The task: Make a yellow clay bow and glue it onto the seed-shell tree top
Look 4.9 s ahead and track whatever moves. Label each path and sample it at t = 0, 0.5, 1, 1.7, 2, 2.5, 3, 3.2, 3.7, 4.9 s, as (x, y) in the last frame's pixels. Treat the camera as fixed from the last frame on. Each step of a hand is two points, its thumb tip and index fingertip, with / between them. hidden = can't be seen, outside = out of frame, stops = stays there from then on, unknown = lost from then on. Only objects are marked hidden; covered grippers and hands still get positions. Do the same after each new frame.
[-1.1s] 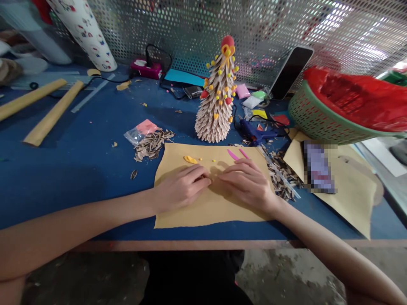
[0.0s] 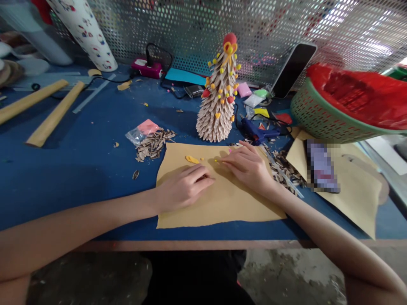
yellow clay lump: hidden hidden hidden hidden (211, 180) (208, 179) (211, 177) (210, 176) (213, 184) (202, 179)
left hand: (207, 182)/(214, 182) (208, 183)/(214, 182) (210, 182)/(213, 183) (221, 183)/(217, 177) (218, 184)/(216, 177) (218, 182)/(213, 178) (219, 180)/(214, 176) (219, 181)/(214, 177) (219, 188)/(220, 183) (206, 167)/(208, 165)
right hand: (227, 161)/(221, 162) (225, 162)/(222, 161) (232, 166)/(224, 165) (221, 188)/(219, 182) (222, 187)/(219, 185) (223, 184)/(218, 184) (222, 182)/(216, 179) (223, 180)/(216, 179) (238, 159)/(239, 162) (228, 168)/(229, 167)

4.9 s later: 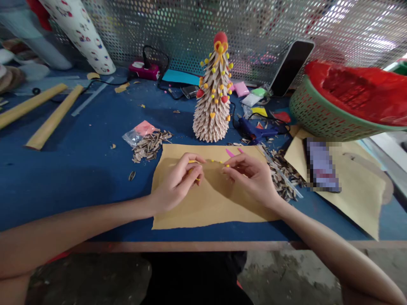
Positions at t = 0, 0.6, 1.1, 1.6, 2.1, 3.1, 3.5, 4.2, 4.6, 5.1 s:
tiny yellow clay ball: (228, 166) (216, 181) hidden hidden hidden hidden hidden hidden hidden hidden
left hand: (201, 167)/(203, 165) (206, 189)/(206, 176) (199, 172)/(204, 171) (201, 173)/(205, 172) (201, 173)/(205, 173) (200, 173)/(204, 173) (201, 174)/(206, 174) stops
right hand: (224, 168)/(225, 167) (218, 182)/(218, 180) (224, 180)/(219, 180) (222, 191)/(217, 180) (222, 193)/(220, 181) (229, 199)/(222, 187) (230, 189)/(221, 177) (230, 184)/(226, 184) (225, 183)/(224, 185) (222, 166)/(218, 169)

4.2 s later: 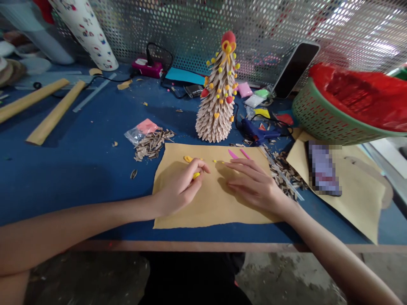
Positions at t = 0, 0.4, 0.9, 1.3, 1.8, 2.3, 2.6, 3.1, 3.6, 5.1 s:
yellow clay lump: (196, 175) (196, 175) (197, 175) (197, 176) (197, 176) (202, 186) (205, 192) (213, 180) (209, 181) hidden
left hand: (203, 175)/(207, 175) (203, 176)/(207, 175) (203, 177)/(208, 175) (204, 178)/(208, 176) (205, 176)/(209, 177) (212, 187)/(217, 176) (217, 198)/(221, 173) (214, 183)/(215, 169) (213, 184)/(215, 170) (214, 183)/(213, 164)
right hand: (232, 185)/(228, 185) (227, 184)/(226, 186) (224, 167)/(220, 169) (221, 170)/(217, 168) (224, 173)/(217, 170) (214, 195)/(212, 185) (213, 198)/(209, 194) (218, 185)/(216, 180) (217, 188)/(215, 185) (220, 183)/(214, 183)

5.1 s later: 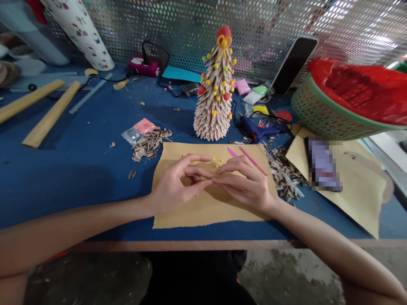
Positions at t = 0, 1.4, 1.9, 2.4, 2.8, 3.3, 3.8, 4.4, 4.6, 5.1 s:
left hand: (213, 181)/(211, 162) (212, 182)/(213, 180) (209, 180)/(215, 177) (210, 177)/(213, 177) (210, 176)/(206, 184) (204, 168)/(202, 180) (207, 171)/(204, 178) stops
right hand: (220, 181)/(213, 181) (238, 161)/(235, 171) (229, 167)/(234, 169) (231, 167)/(228, 167) (230, 172)/(230, 171) (231, 175)/(227, 174) (229, 179)/(224, 179) (224, 182)/(223, 185) (225, 187)/(223, 188) (225, 195)/(219, 186)

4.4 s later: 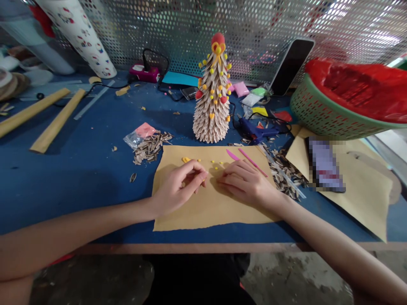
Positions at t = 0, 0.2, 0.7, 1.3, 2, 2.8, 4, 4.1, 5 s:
right hand: (224, 184)/(223, 187) (225, 189)/(223, 190) (225, 197)/(219, 188) (229, 200)/(221, 187) (230, 203)/(224, 190) (231, 202)/(222, 190) (237, 194)/(223, 173) (241, 194)/(225, 177) (243, 193)/(232, 186)

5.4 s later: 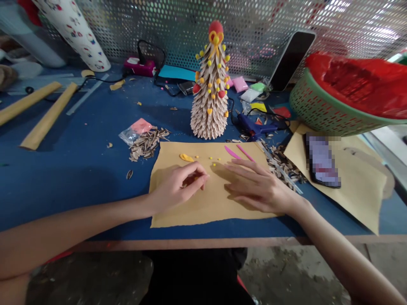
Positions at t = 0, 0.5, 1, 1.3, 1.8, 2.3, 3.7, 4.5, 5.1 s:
left hand: (208, 177)/(203, 185) (208, 176)/(203, 184) (208, 178)/(204, 185) (208, 178)/(204, 184) (208, 177)/(204, 184) (207, 177)/(204, 184) (210, 179)/(212, 169) (210, 182)/(212, 180) (208, 184)/(214, 184)
right hand: (236, 195)/(227, 187) (235, 190)/(227, 188) (235, 181)/(228, 178) (231, 166)/(225, 164) (227, 165)/(222, 165) (224, 166)/(219, 165) (213, 181)/(205, 176) (216, 179)/(213, 177) (219, 182)/(211, 183)

